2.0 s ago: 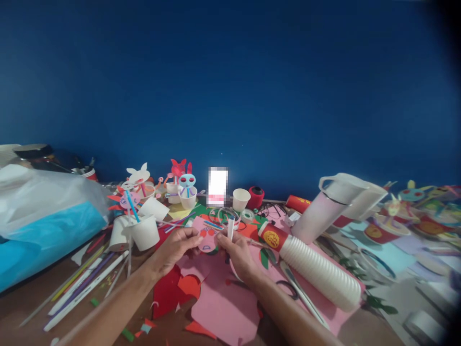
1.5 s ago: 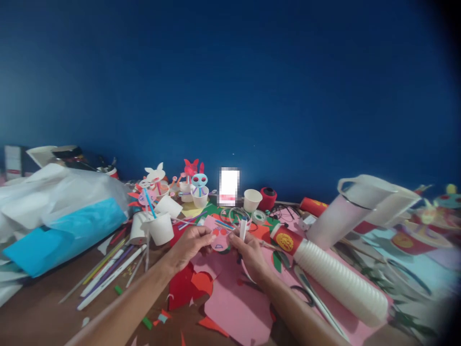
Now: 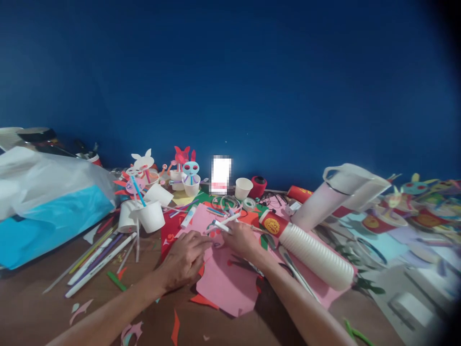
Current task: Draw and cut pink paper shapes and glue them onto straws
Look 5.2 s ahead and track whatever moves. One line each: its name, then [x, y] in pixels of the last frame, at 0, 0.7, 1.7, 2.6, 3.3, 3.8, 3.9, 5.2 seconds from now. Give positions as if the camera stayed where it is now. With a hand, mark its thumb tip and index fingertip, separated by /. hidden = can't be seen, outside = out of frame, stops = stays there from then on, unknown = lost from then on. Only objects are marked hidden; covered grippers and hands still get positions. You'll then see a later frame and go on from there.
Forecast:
pink paper face cutout with red eyes: [215, 238] [209, 229] [206, 233] [208, 235] [206, 235] stops
left hand: [202, 253]/[216, 244] [200, 230]/[201, 227] [201, 232]/[201, 239] stops

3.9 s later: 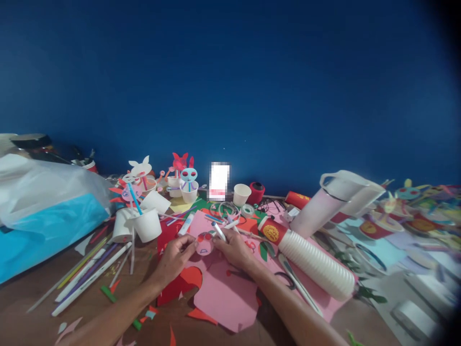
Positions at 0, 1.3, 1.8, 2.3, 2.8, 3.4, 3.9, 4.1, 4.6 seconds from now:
pink paper face cutout with red eyes: [204, 244] [203, 245] [194, 242] [186, 231] [199, 249] [210, 301] [210, 301] [210, 301] [205, 314]
white marker with purple end: [220, 233] [226, 229] [230, 237] [223, 292] [241, 263] [233, 269] [228, 278] [225, 283] [221, 284]
left hand: [199, 242]/[199, 248] [198, 242]/[197, 251] [190, 235]/[189, 245] [184, 229]/[184, 235] [196, 248]/[192, 260] [203, 251]/[206, 260] [210, 242]/[213, 246] [201, 270]/[211, 273] outside/[220, 329]
right hand: [218, 242]/[218, 247] [219, 235]/[217, 239] [227, 243]/[227, 248] [225, 281]/[224, 283] [236, 264]/[234, 270] [226, 275]/[233, 287] [229, 283]/[230, 288] [228, 288]/[231, 291] [224, 288]/[229, 289]

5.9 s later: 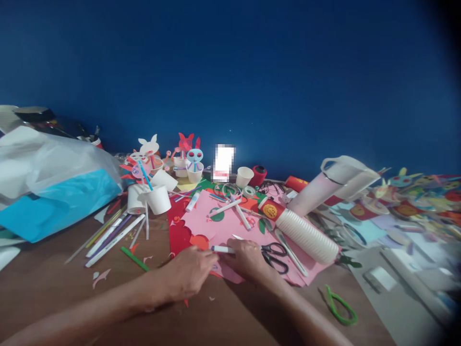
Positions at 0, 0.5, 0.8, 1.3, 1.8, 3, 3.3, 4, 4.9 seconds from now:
white marker with purple end: [223, 250] [223, 250] [223, 251] [223, 250] [224, 249] [248, 211] [243, 211] stops
left hand: [212, 280]/[215, 280] [202, 265]/[209, 274] [205, 267]/[208, 277] [208, 286]/[216, 276] [221, 301]/[222, 274] [224, 295]/[222, 271] stops
right hand: [224, 254]/[230, 253] [224, 253]/[230, 253] [224, 253]/[230, 254] [225, 252]/[229, 253] [225, 252]/[229, 253] [253, 221]/[248, 216] [264, 214]/[259, 213] [264, 218]/[260, 219] [253, 226]/[250, 222]

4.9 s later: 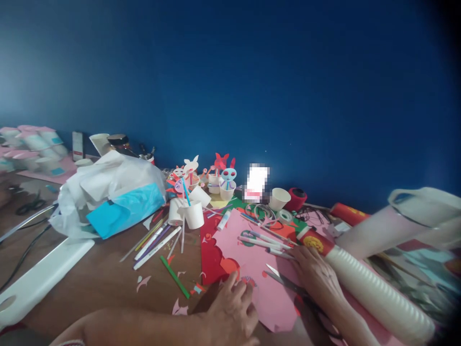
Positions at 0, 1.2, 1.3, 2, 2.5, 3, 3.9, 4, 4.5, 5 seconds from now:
white marker with blue end: hidden [271, 258] [275, 255] [295, 248] [291, 245] [294, 237] [296, 227] [304, 224] [300, 238] hidden
left hand: [263, 343]/[252, 308] [259, 326]/[252, 307] [259, 326]/[252, 307] [259, 328]/[253, 309] [260, 329]/[253, 308] [259, 328]/[253, 308] [259, 333]/[254, 307] [259, 334]/[255, 307] [260, 335]/[253, 306] outside/[254, 310]
right hand: [292, 258]/[288, 253] [281, 269]/[270, 259] [283, 266]/[272, 256] [296, 250]/[287, 246] [293, 257]/[286, 260] [300, 250]/[293, 249] [302, 238]/[299, 229] [307, 235]/[303, 225] [294, 241]/[295, 243] unknown

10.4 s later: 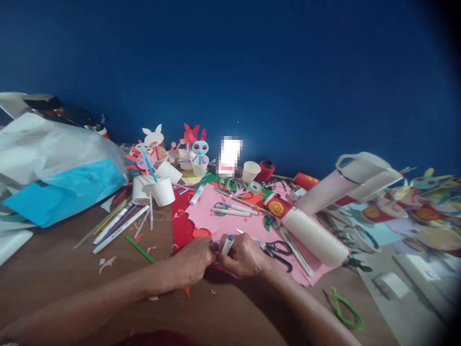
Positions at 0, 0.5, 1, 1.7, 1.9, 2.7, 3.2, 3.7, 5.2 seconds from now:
white marker with blue end: [227, 246] [226, 247] [257, 217] [238, 228] [234, 233] [232, 235] [235, 239] [226, 241] [254, 288]
right hand: [223, 257]/[223, 256] [221, 257]/[221, 257] [251, 217]/[252, 220] [232, 229]/[232, 231] [226, 236]/[227, 238] [223, 237]/[223, 240] [223, 239]/[215, 235] [220, 243]/[219, 245] [246, 286]/[244, 288]

